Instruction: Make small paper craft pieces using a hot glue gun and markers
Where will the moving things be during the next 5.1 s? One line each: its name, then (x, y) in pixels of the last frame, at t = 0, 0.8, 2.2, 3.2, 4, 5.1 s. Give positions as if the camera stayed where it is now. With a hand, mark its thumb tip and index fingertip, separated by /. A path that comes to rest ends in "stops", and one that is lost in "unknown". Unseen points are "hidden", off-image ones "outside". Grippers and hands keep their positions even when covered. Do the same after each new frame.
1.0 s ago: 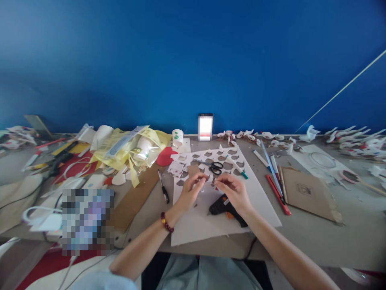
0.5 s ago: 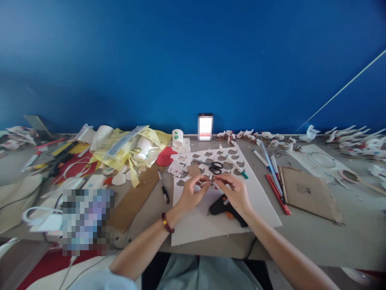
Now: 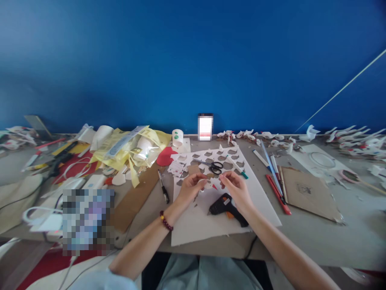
small white paper bird: (211, 184) (211, 185) (209, 179) (207, 176) (209, 182) (207, 182)
left hand: (208, 180)/(206, 179) (209, 182)/(209, 180) (206, 179)/(206, 177) (207, 183)/(200, 171) (211, 185)/(210, 183) (206, 181)/(205, 180)
right hand: (221, 176)/(222, 179) (218, 179)/(220, 175) (218, 181)/(218, 177) (216, 183)/(218, 176) (217, 179)/(218, 175) (236, 223)/(241, 219)

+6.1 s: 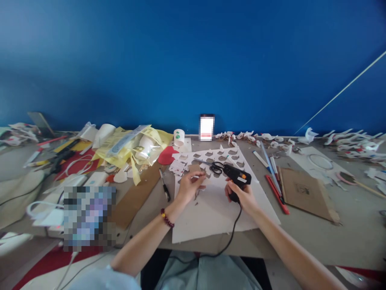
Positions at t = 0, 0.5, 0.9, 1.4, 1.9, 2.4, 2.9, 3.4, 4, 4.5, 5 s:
black hot glue gun: (236, 178) (231, 186) (230, 187) (230, 187) (230, 187) (230, 187) (230, 187) (243, 179) (232, 203) stops
right hand: (229, 182)/(227, 182) (221, 190)/(225, 197) (222, 190)/(224, 196) (223, 190)/(223, 196) (223, 190)/(226, 198) (223, 191)/(226, 198) (223, 190)/(226, 197) (239, 183)/(233, 188) (228, 207)/(243, 215) (226, 205)/(239, 217) (232, 184)/(234, 185)

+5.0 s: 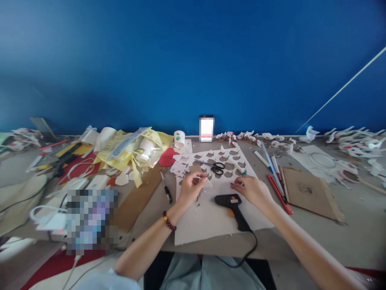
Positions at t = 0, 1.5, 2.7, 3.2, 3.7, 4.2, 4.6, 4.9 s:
tiny brown cardboard piece: (232, 185) (215, 180) hidden hidden hidden hidden hidden hidden
left hand: (207, 178)/(206, 178) (210, 181)/(209, 180) (211, 182)/(212, 182) (212, 183)/(213, 183) (213, 184)/(213, 184) (213, 185)/(213, 184) (213, 185)/(210, 179) (215, 185)/(211, 176)
right hand: (233, 185)/(236, 185) (216, 181)/(219, 173) (216, 181)/(215, 179) (217, 182)/(215, 181) stops

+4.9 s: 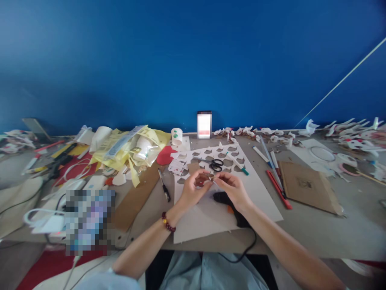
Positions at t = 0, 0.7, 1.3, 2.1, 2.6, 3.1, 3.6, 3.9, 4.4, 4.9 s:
left hand: (213, 182)/(208, 173) (211, 182)/(212, 181) (211, 182)/(212, 181) (207, 182)/(208, 180) (210, 181)/(209, 181) (209, 182)/(209, 182) (209, 181)/(210, 179) stops
right hand: (215, 179)/(216, 180) (215, 178)/(215, 180) (216, 179)/(215, 180) (216, 177)/(213, 175) (215, 181)/(210, 175) (216, 182)/(209, 175) (216, 181)/(212, 174) (216, 180)/(214, 178) (217, 179)/(215, 180) (218, 177)/(217, 172)

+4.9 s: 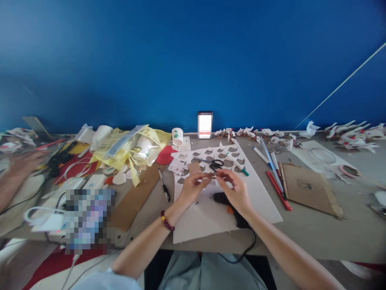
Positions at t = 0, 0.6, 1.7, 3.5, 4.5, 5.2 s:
small white paper bird: (212, 179) (214, 176) (239, 152) hidden hidden hidden
white marker with green cap: (242, 169) (242, 169) (242, 169) (242, 169) (242, 169) (248, 175)
left hand: (210, 180)/(211, 178) (209, 177)/(208, 173) (201, 177)/(203, 167) (198, 173)/(194, 159) (218, 216)/(240, 216) (184, 234)/(189, 222)
right hand: (219, 178)/(217, 173) (217, 178)/(218, 173) (244, 154)/(242, 151) (263, 117)/(257, 127) outside/(242, 279) (247, 176)/(243, 172)

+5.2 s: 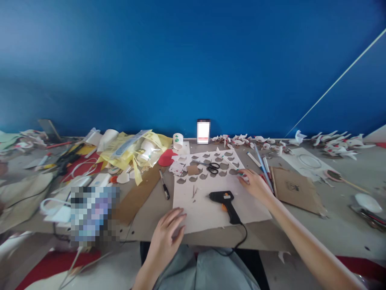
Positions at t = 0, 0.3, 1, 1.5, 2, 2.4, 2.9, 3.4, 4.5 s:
black hot glue gun: (225, 200) (225, 200) (225, 200) (226, 200) (251, 190) stops
white marker with green cap: (240, 176) (231, 165) (236, 166) stops
white paper scrap with small marks: (177, 168) (177, 168) (177, 168) (177, 168) (177, 168) (179, 168) (165, 150) hidden hidden
left hand: (181, 227)/(186, 217) (182, 231)/(188, 221) (180, 234)/(182, 239) (177, 215)/(177, 205) (177, 181)/(176, 172) (179, 174)/(180, 175) (163, 150)/(163, 149) (190, 169)/(189, 164) (177, 154)/(178, 157)
right hand: (240, 178)/(236, 174) (229, 168)/(226, 166) (218, 173)/(217, 170) (228, 213)/(236, 214) (247, 201)/(253, 208) stops

